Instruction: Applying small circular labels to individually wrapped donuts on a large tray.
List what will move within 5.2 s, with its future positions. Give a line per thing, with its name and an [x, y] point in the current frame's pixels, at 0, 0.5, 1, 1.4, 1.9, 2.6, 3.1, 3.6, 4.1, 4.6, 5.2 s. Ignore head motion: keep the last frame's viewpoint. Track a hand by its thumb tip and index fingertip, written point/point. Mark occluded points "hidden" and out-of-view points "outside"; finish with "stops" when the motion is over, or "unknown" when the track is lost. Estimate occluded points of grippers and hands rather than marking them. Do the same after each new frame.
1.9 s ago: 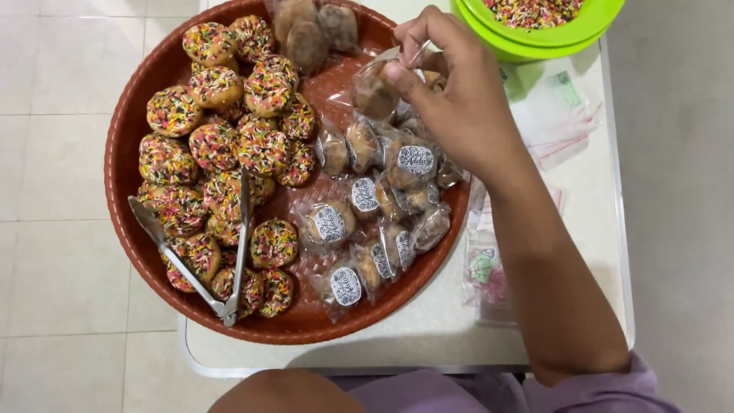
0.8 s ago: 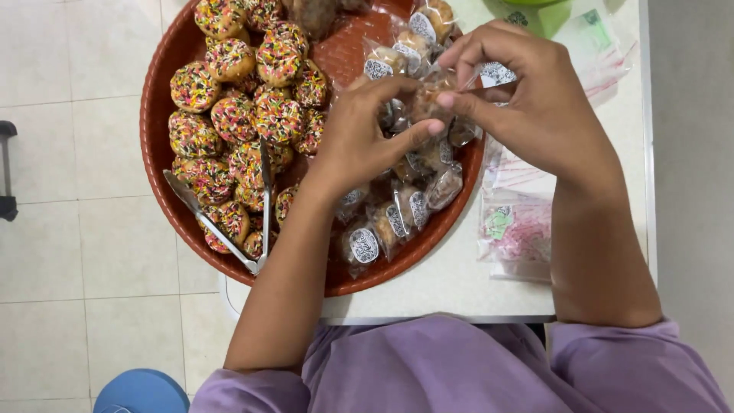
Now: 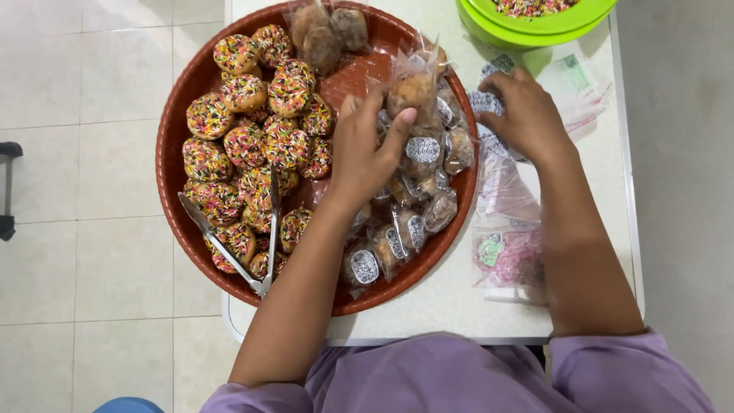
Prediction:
golden donut in clear wrapper: [413, 96] [418, 107] [424, 113] [435, 122] [439, 128] [443, 149] [442, 144] [441, 140] [444, 142] [446, 143] [442, 149]
round black-and-white label: hidden [508, 107] [524, 109] [568, 80] [511, 74] [464, 143] [455, 148] [449, 150] [447, 156] [446, 157] [446, 164]
left hand: [409, 113]/[395, 87] [409, 115]/[408, 105] [416, 122]/[404, 103] [424, 136]/[417, 103] [426, 143]/[424, 109] [442, 166]/[441, 129] [437, 154]/[438, 123] [433, 147]/[434, 113] [432, 146]/[437, 118] [432, 150]/[433, 121] [443, 157]/[434, 120]
right hand: [477, 119]/[480, 92] [501, 103]/[501, 102] [536, 101]/[528, 103] [571, 77]/[586, 64] [512, 66]/[522, 66] [485, 130]/[472, 126] [471, 118]/[464, 131] [464, 148]/[457, 137] [466, 145]/[452, 141] [460, 126]/[468, 127] [452, 144]/[468, 134]

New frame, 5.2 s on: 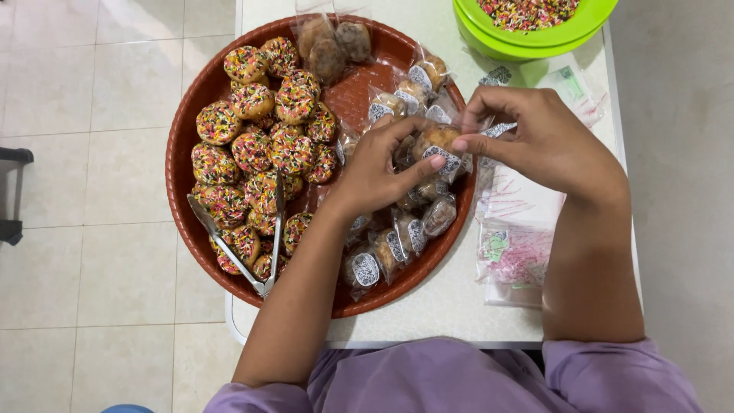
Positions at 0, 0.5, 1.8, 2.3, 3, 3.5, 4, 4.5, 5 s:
golden donut in clear wrapper: [439, 147] [457, 126] [380, 56] stops
grayish-brown donut in clear wrapper: [353, 41] [353, 41] [353, 41] [376, 69] [435, 144] [414, 132] [416, 132] [431, 148] [439, 153]
round black-and-white label: [443, 161] [457, 141] [381, 65] stops
round black-and-white label: hidden hidden hidden hidden hidden hidden [507, 119] [542, 103] [522, 117]
left hand: [442, 160]/[434, 125] [430, 145]/[430, 118] [435, 155]/[423, 136] [429, 154]/[423, 135] [443, 164]/[436, 137] [436, 152]/[422, 123] [430, 150]/[422, 119] [441, 169]/[427, 124] [448, 178]/[433, 134]
right hand: [451, 147]/[467, 138] [476, 119]/[498, 116] [388, 29]/[395, 7] unknown

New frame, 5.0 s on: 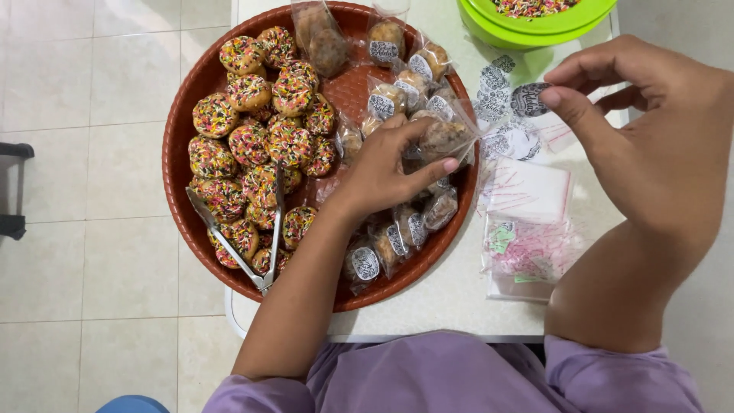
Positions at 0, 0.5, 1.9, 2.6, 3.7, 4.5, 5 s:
grayish-brown donut in clear wrapper: [444, 139] [449, 147] [438, 139] [436, 140] [444, 21] [362, 62] [362, 66]
round black-and-white label: [531, 100] [484, 109] [445, 141] [439, 153] [440, 30] [357, 71] [359, 72]
left hand: [453, 165]/[437, 120] [457, 177]/[448, 132] [450, 159]/[445, 118] [450, 160]/[437, 114] [454, 169]/[435, 153] [451, 173]/[432, 156] [447, 175]/[427, 161]
right hand: [547, 85]/[552, 78] [510, 101]/[514, 98] [465, 150]/[459, 128] [454, 147]/[451, 134] outside [368, 48]/[380, 21] [330, 16]/[345, 13]

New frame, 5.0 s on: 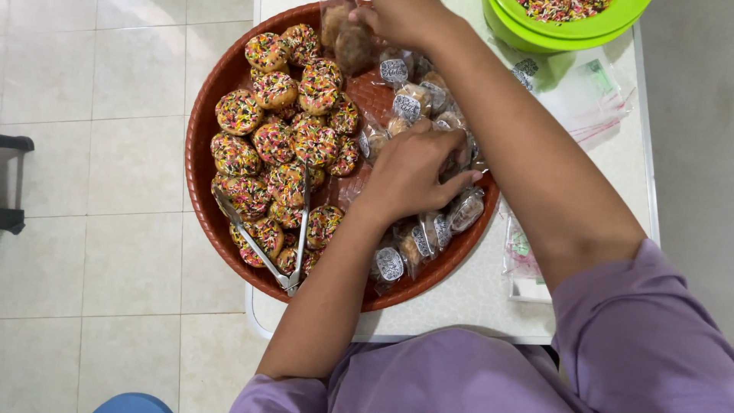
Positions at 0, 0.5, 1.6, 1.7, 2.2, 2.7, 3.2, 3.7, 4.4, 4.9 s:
dark brown donut in clear wrapper: [353, 47] [475, 95] [457, 149] [458, 150] [469, 161] [473, 169] [472, 169] [468, 157] [473, 161] [474, 162]
round black-and-white label: hidden hidden [507, 115] [513, 112] [545, 114] [517, 166] [495, 176] [478, 162] stops
left hand: [473, 179]/[453, 164] [481, 171]/[452, 145] [467, 167]/[456, 148] [468, 168]/[457, 148] [473, 182]/[449, 167] [472, 189]/[456, 168] [467, 188]/[455, 159] [479, 179]/[475, 147] [479, 182]/[459, 177] [478, 181]/[469, 166]
right hand: [352, 17]/[366, 15] [481, 52]/[489, 58] [512, 116]/[514, 108] [518, 110]/[520, 108] [550, 101]/[559, 99] [521, 163]/[517, 153] [500, 174]/[492, 166] [499, 177]/[496, 144] [498, 173]/[495, 152] [498, 167]/[490, 155]

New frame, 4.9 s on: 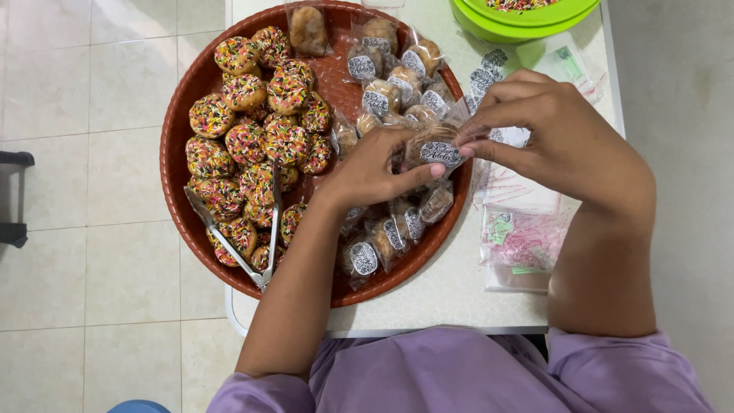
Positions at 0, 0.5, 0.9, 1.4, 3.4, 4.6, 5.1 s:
dark brown donut in clear wrapper: [434, 149] [434, 149] [431, 148] [437, 141] [341, 79] stops
tan donut in clear wrapper: [307, 30] [307, 30] [307, 30] [307, 30] hidden [433, 143] [431, 142]
round black-and-white label: [440, 154] [442, 158] [438, 158] [444, 153] [337, 88] stops
left hand: [443, 168]/[440, 156] [445, 172]/[451, 134] [447, 174]/[449, 140] [446, 174]/[440, 144] [436, 156]/[414, 155] [439, 166]/[437, 159] [438, 165]/[436, 152]
right hand: [462, 154]/[456, 143] [458, 151]/[464, 125] [442, 162]/[445, 111] [448, 158]/[443, 119] unknown

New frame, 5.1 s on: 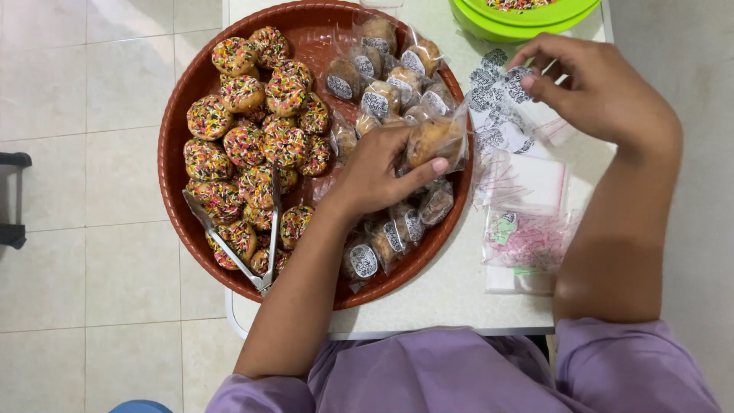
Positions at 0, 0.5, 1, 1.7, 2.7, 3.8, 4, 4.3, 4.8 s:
tan donut in clear wrapper: [436, 142] [436, 147] [442, 155] [447, 163] [447, 166] [439, 154] stops
round black-and-white label: [518, 84] [581, 99] [523, 95] [484, 154] [471, 169] [452, 152] [450, 150] [450, 154] [449, 157]
left hand: [443, 165]/[439, 151] [444, 168]/[439, 137] [450, 179]/[427, 166] [452, 185]/[446, 156] [451, 188]/[440, 159] [449, 170]/[457, 143] [452, 177]/[459, 142] [456, 190]/[458, 141] [454, 187]/[438, 167]
right hand: [521, 83]/[514, 72] [573, 99]/[570, 76] [530, 92]/[532, 85] [499, 155]/[494, 148] [490, 166]/[481, 162] [466, 160]/[458, 136] [462, 148]/[464, 132] [464, 148]/[461, 133] [467, 151]/[464, 141]

